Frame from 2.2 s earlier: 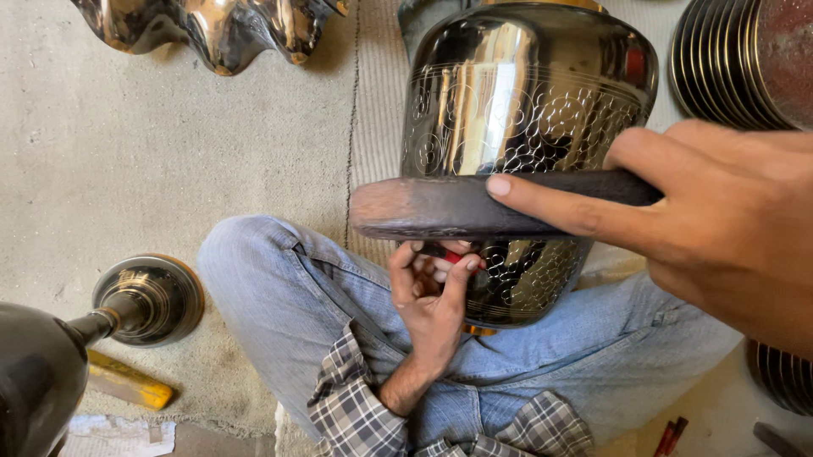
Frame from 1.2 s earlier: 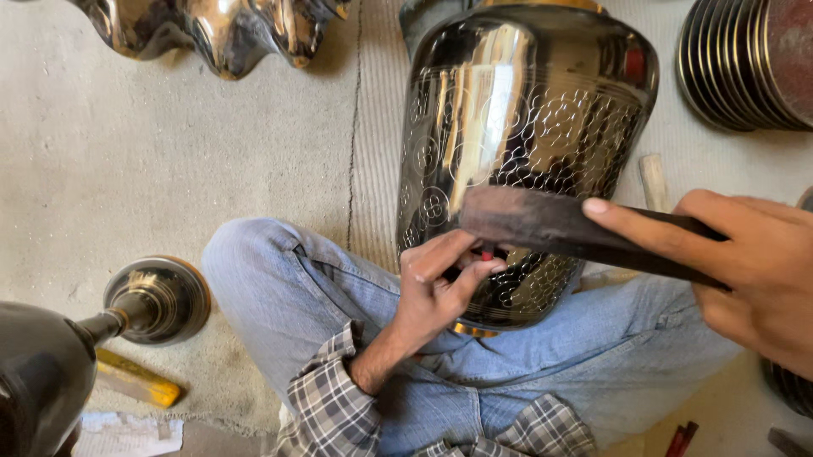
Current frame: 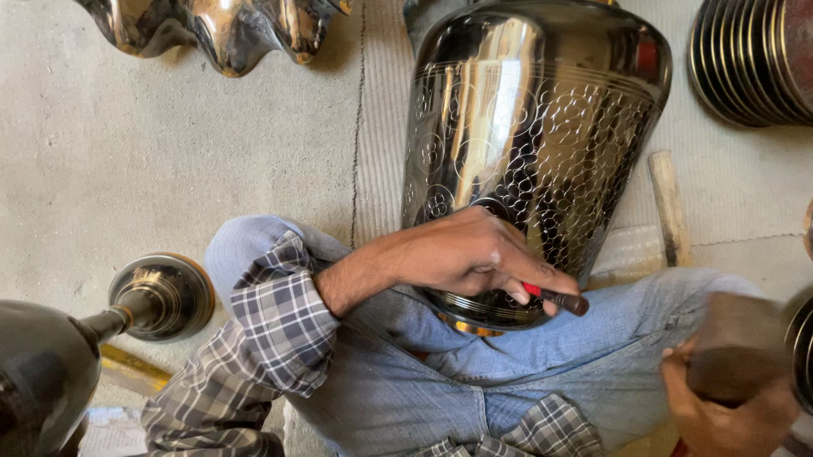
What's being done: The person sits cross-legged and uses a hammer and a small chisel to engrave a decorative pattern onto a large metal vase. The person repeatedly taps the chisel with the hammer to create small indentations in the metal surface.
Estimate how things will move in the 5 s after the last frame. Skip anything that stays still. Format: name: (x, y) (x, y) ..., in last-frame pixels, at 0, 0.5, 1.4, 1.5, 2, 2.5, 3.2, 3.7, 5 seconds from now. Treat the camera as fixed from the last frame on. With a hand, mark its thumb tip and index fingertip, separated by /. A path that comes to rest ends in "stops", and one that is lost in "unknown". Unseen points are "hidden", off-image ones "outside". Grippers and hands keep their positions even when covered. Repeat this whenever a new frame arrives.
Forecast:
dark wooden bar mallet: (734, 352) (611, 256) (577, 184) (593, 186) (589, 218) (703, 243) (689, 301) (681, 320) (555, 173)
small chisel with red band: (536, 291) (503, 259) (461, 228) (474, 234) (484, 242) (511, 254) (534, 267) (534, 274) (463, 238)
left hand: (519, 287)/(570, 283) (496, 265)/(517, 233) (477, 242)/(457, 205) (485, 244)/(472, 206) (490, 252)/(487, 210) (508, 262)/(536, 226) (521, 272)/(568, 256) (518, 274)/(572, 268) (484, 243)/(458, 218)
right hand: (671, 356)/(698, 328) (681, 313)/(677, 231) (651, 232)/(609, 153) (656, 234)/(630, 151) (680, 269)/(640, 193) (681, 304)/(701, 240) (687, 339)/(724, 297) (685, 331)/(711, 324) (650, 205)/(558, 158)

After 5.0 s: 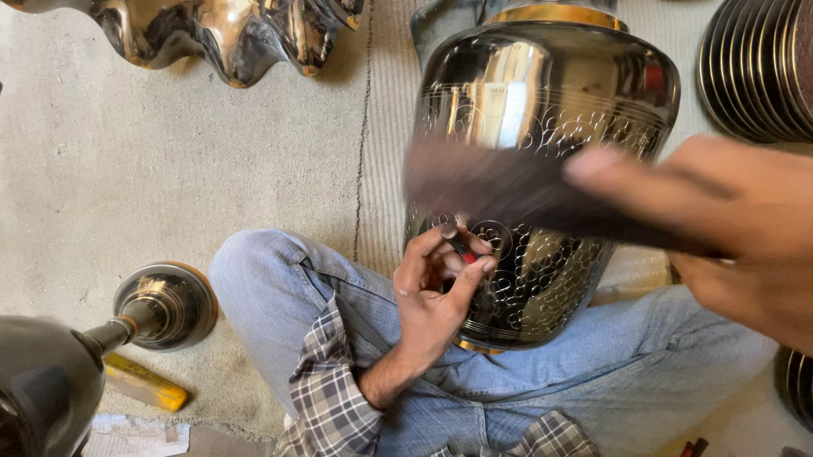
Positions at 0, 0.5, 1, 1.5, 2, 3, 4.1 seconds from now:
dark wooden bar mallet: (559, 194) (566, 212) (630, 103) (654, 210) (667, 297) (749, 395) (756, 263)
small chisel with red band: (466, 254) (478, 260) (456, 251) (509, 249) (535, 275) (546, 292) (475, 252)
left hand: (486, 259)/(462, 234) (492, 266)/(478, 242) (480, 260)/(439, 232) (515, 262)/(521, 220) (529, 281)/(564, 258) (531, 296)/(590, 291) (490, 262)/(468, 219)
right hand: (655, 228)/(562, 182) (675, 234)/(572, 191) (674, 202)/(648, 108) (693, 272)/(659, 190) (694, 340)/(724, 278) (673, 394)/(697, 401) (669, 322)/(707, 293)

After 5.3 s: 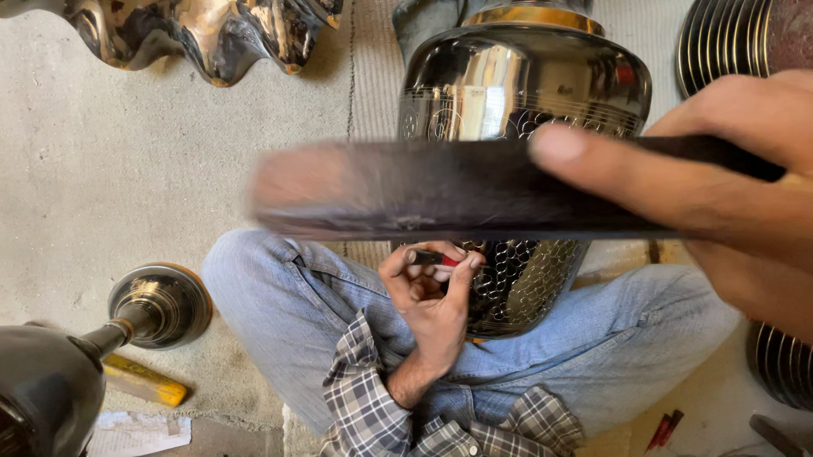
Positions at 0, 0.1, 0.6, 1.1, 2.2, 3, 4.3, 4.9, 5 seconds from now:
dark wooden bar mallet: (508, 190) (447, 176) (577, 211) (625, 254) (607, 210) (642, 286) (655, 396) (619, 324) (662, 324)
small chisel with red band: (447, 260) (450, 262) (481, 246) (518, 258) (486, 247) (525, 270) (542, 294) (545, 258) (511, 234)
left hand: (469, 262)/(422, 251) (470, 263)/(424, 254) (489, 256)/(481, 231) (510, 260)/(543, 240) (496, 256)/(484, 215) (514, 269)/(551, 261) (527, 297)/(584, 309) (539, 255)/(582, 249) (519, 244)/(535, 212)
right hand: (628, 207)/(538, 164) (607, 230)/(537, 164) (683, 250)/(605, 192) (663, 317)/(699, 248) (676, 269)/(670, 196) (629, 335)/(678, 289) (568, 387)/(629, 382) (579, 375)/(655, 354) (590, 364)/(660, 335)

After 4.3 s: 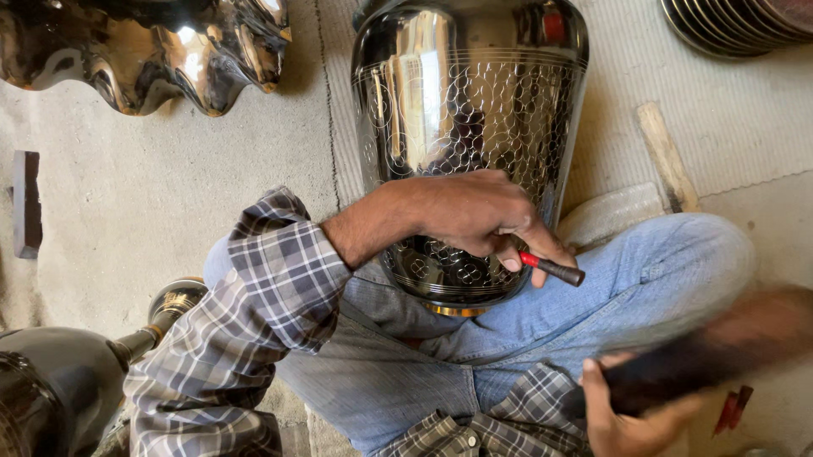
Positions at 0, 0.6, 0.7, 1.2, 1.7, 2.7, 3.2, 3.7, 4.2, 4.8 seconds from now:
dark wooden bar mallet: (692, 362) (633, 286) (680, 278) (741, 130) (607, 195) (556, 157) (763, 111) (663, 231) (717, 386) (710, 343)
small chisel with red band: (533, 260) (522, 220) (480, 199) (457, 217) (487, 213) (459, 221) (458, 223) (512, 238) (521, 210) (521, 232)
left hand: (520, 266)/(579, 269) (518, 219)/(557, 203) (492, 209)/(498, 172) (470, 221)/(448, 191) (489, 218)/(489, 176) (471, 224)/(454, 196) (473, 225)/(454, 198) (502, 240)/(542, 222) (513, 222)/(548, 193) (510, 234)/(556, 219)
right hand: (592, 362)/(661, 350) (600, 347)/(675, 311) (608, 333)/(679, 290) (662, 244)/(677, 163) (682, 247)/(645, 165) (673, 215)/(580, 148) (696, 229)/(674, 142) (638, 300)/(678, 226) (633, 356)/(695, 330) (628, 372)/(669, 354)

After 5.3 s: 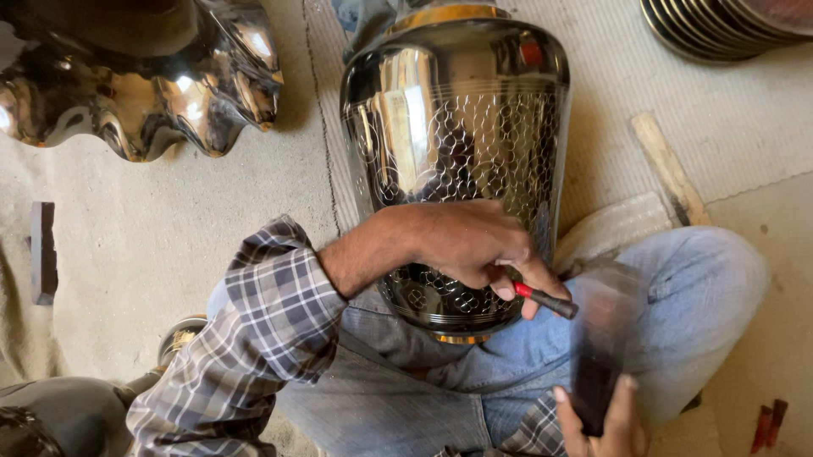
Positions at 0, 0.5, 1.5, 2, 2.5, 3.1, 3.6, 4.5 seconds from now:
dark wooden bar mallet: (601, 349) (620, 341) (700, 319) (568, 235) (534, 226) (586, 228) (619, 208) (557, 211)
small chisel with red band: (527, 292) (532, 290) (443, 246) (440, 251) (453, 253) (470, 256) (466, 251) (455, 258)
left hand: (521, 296)/(572, 300) (519, 296)/(577, 302) (458, 254)/(430, 213) (459, 254)/(413, 231) (464, 256)/(437, 240) (481, 253)/(473, 228) (479, 258)/(467, 215) (465, 259)/(445, 223)
right hand: (575, 393)/(641, 366) (581, 396)/(643, 370) (629, 364)/(658, 335) (654, 289)/(649, 214) (653, 255)/(556, 210) (688, 274)/(641, 202) (661, 272)/(677, 183) (637, 258)/(571, 178)

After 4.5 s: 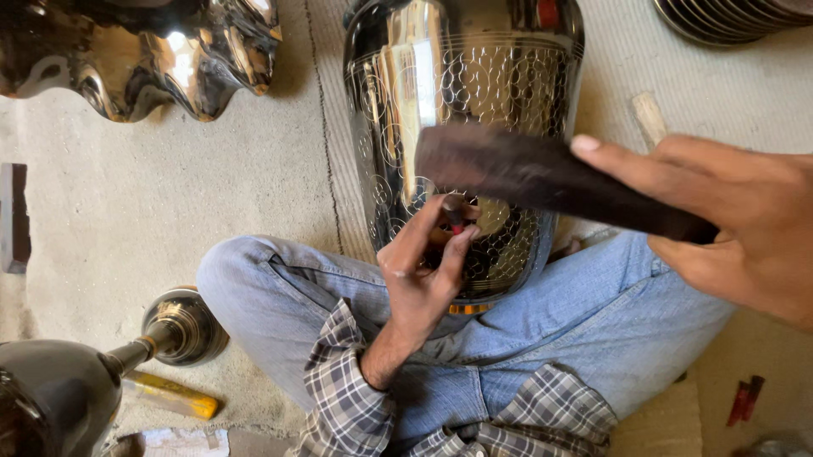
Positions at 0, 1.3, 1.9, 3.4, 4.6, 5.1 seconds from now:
dark wooden bar mallet: (563, 180) (609, 276) (724, 336) (630, 200) (660, 297) (676, 294)
small chisel with red band: (457, 227) (522, 255) (456, 225) (495, 236) (520, 268) (503, 232)
left hand: (467, 229)/(448, 190) (500, 253)/(556, 246) (467, 232)/(464, 195) (499, 248)/(516, 207) (497, 268)/(553, 258) (500, 240)/(529, 210)
right hand: (640, 229)/(581, 144) (613, 332)/(679, 284) (638, 331)/(689, 315) (655, 281)/(654, 197) (614, 337)/(675, 294) (619, 334)/(682, 309)

